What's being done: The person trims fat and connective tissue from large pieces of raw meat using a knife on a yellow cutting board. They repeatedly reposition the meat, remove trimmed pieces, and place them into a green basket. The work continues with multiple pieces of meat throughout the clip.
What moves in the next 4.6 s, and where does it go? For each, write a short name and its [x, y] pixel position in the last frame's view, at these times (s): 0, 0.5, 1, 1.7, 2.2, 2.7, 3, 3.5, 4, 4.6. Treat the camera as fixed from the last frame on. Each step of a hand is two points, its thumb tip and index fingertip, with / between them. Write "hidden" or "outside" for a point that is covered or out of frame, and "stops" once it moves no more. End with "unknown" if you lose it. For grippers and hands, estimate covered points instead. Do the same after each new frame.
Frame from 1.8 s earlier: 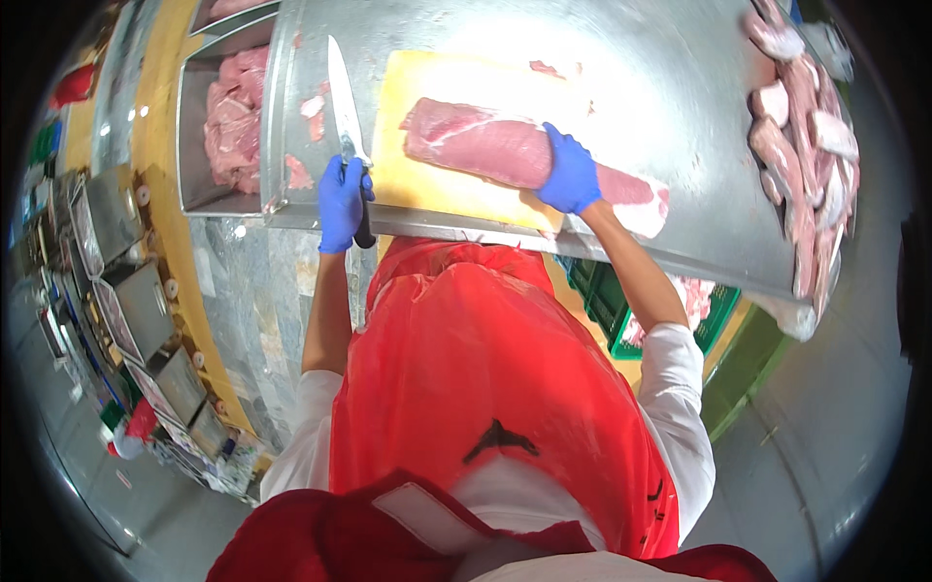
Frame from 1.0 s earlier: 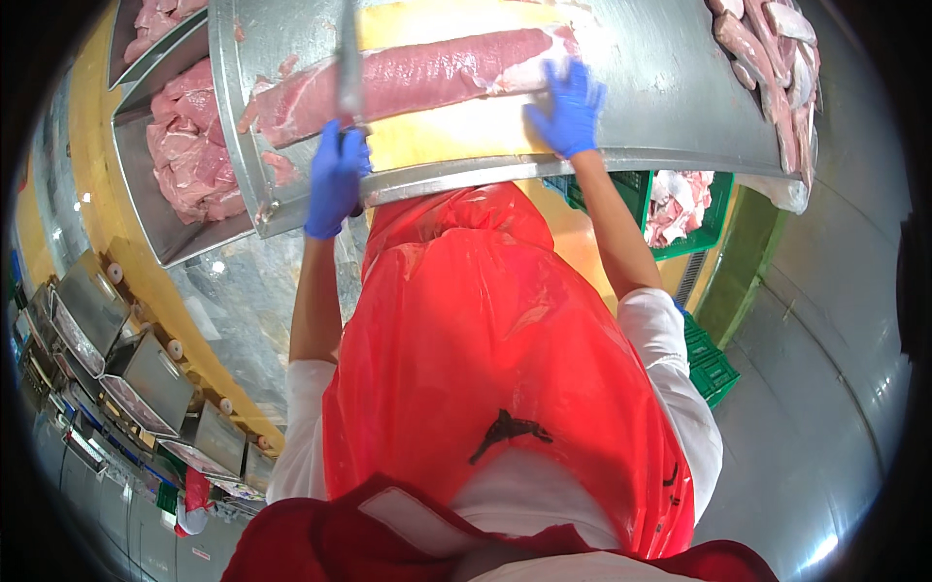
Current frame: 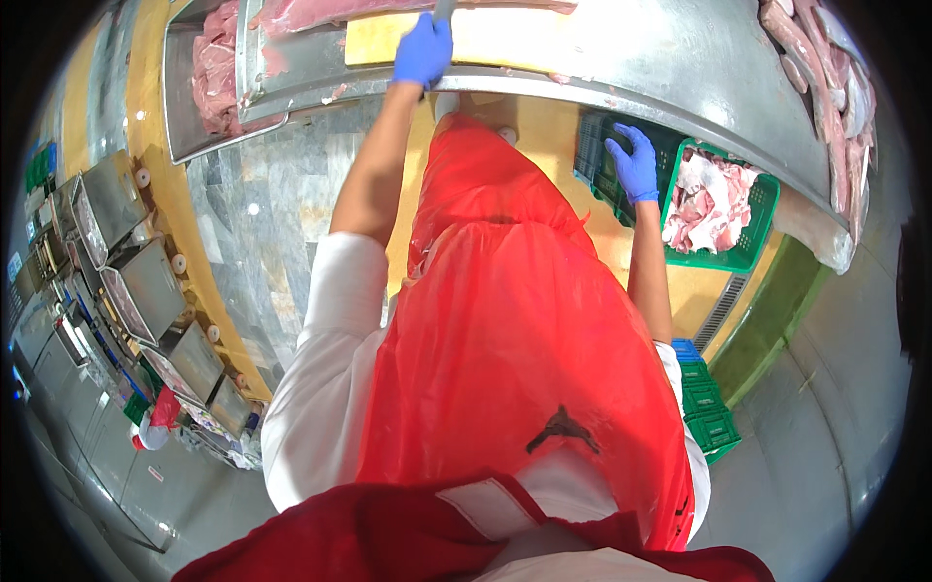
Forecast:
large knife with black handle: [443, 12] [387, 90] [416, 10] outside [461, 8] [481, 25] [477, 9] outside outside [485, 9]
small scrap of trimmed fat: hidden hidden hidden hidden hidden outside outside [591, 5] [692, 151] hidden
left hand: [442, 26]/[434, 31] [395, 122]/[401, 129] [419, 31]/[425, 40] outside [446, 28]/[441, 31] [477, 40]/[473, 44] [478, 24]/[478, 33] [463, 13]/[460, 19] [459, 14]/[456, 22] [487, 34]/[486, 43]
right hand: [608, 141]/[617, 126] [476, 4]/outside outside outside outside outside outside [605, 2]/outside [689, 153]/[701, 148] outside

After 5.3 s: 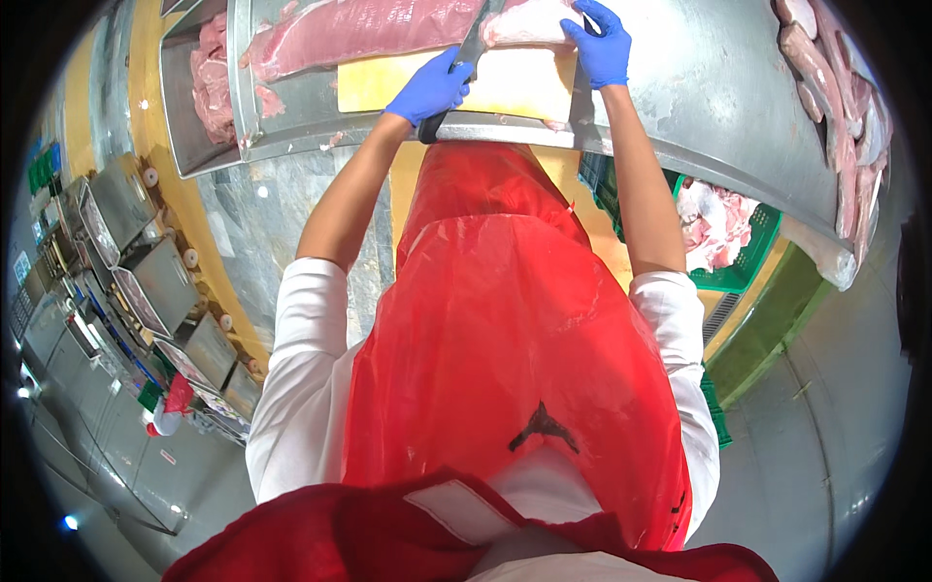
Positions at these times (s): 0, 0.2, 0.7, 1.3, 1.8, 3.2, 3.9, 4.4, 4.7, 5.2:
large knife with black handle: [469, 51] [471, 47] [423, 50] [482, 25] [508, 21] [468, 79] [492, 62] outside [518, 23] [549, 18]
long strip of fatty meat trimming: hidden hidden hidden [529, 24] [536, 33] [582, 44] [606, 65] [610, 62] [608, 62] [556, 81]
left hand: [473, 60]/[476, 65] [477, 56]/[477, 57] [428, 73]/[432, 78] [467, 50]/[463, 51] [490, 48]/[482, 48] [443, 102]/[441, 97] [464, 78]/[453, 78] outside [527, 17]/[512, 16] [521, 5]/[520, 2]
right hand: [567, 22]/[578, 3] [566, 23]/[580, 9] [486, 42]/[492, 16] [517, 26]/[531, 32] [526, 39]/[535, 48] [586, 64]/[577, 75] [627, 88]/[616, 92] [632, 81]/[621, 81] [634, 82]/[622, 81] [546, 119]/[538, 123]

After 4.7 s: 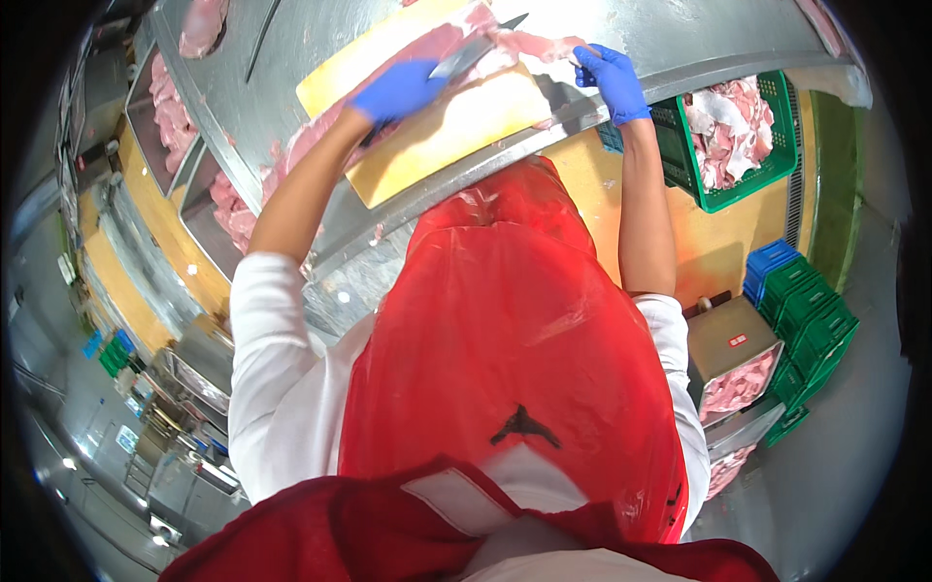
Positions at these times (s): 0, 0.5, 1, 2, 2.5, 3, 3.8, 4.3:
large knife with black handle: [454, 64] [475, 42] [451, 46] [432, 61] [436, 83] [431, 86] [416, 91] [420, 114]
long strip of fatty meat trimming: [545, 47] [517, 91] [500, 59] [487, 93] [500, 116] [512, 126] [520, 133] [526, 131]
left hand: [456, 57]/[447, 61] [446, 48]/[445, 44] [431, 53]/[419, 48] [423, 62]/[424, 55] [412, 91]/[409, 83] [397, 99]/[390, 90] [396, 100]/[391, 91] [398, 133]/[391, 127]
right hand: [575, 49]/[567, 54] [530, 128]/[528, 133] [481, 64]/[517, 55] [491, 75]/[483, 96] [496, 122]/[495, 141] [515, 131]/[507, 138] [522, 137]/[514, 141] [530, 130]/[524, 138]

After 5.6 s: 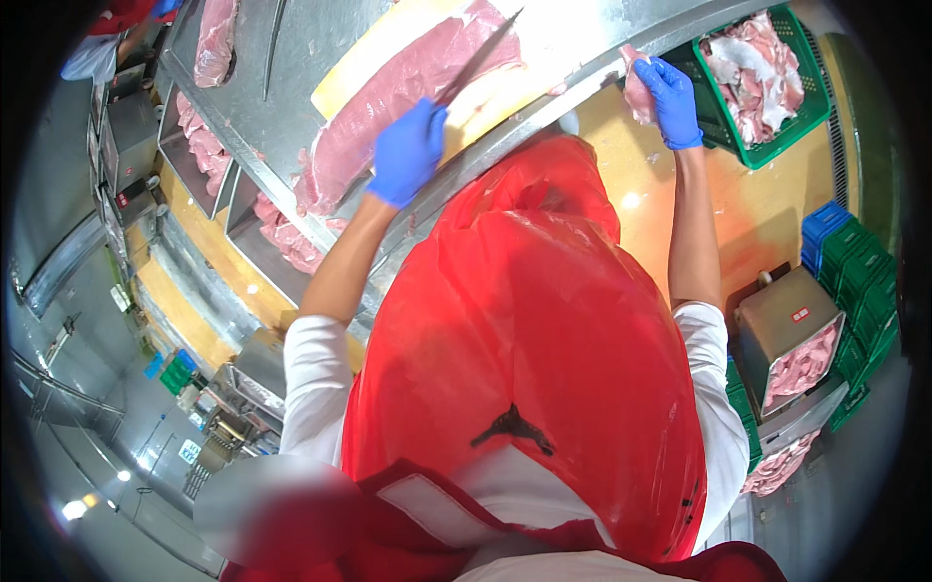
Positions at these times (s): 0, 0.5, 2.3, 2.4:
large knife with black handle: [453, 89] [399, 156] [520, 61] [525, 62]
long strip of fatty meat trimming: [635, 84] [865, 127] hidden hidden
left hand: [440, 117]/[430, 118] [381, 182]/[377, 180] [532, 73]/[531, 84] [537, 77]/[541, 90]

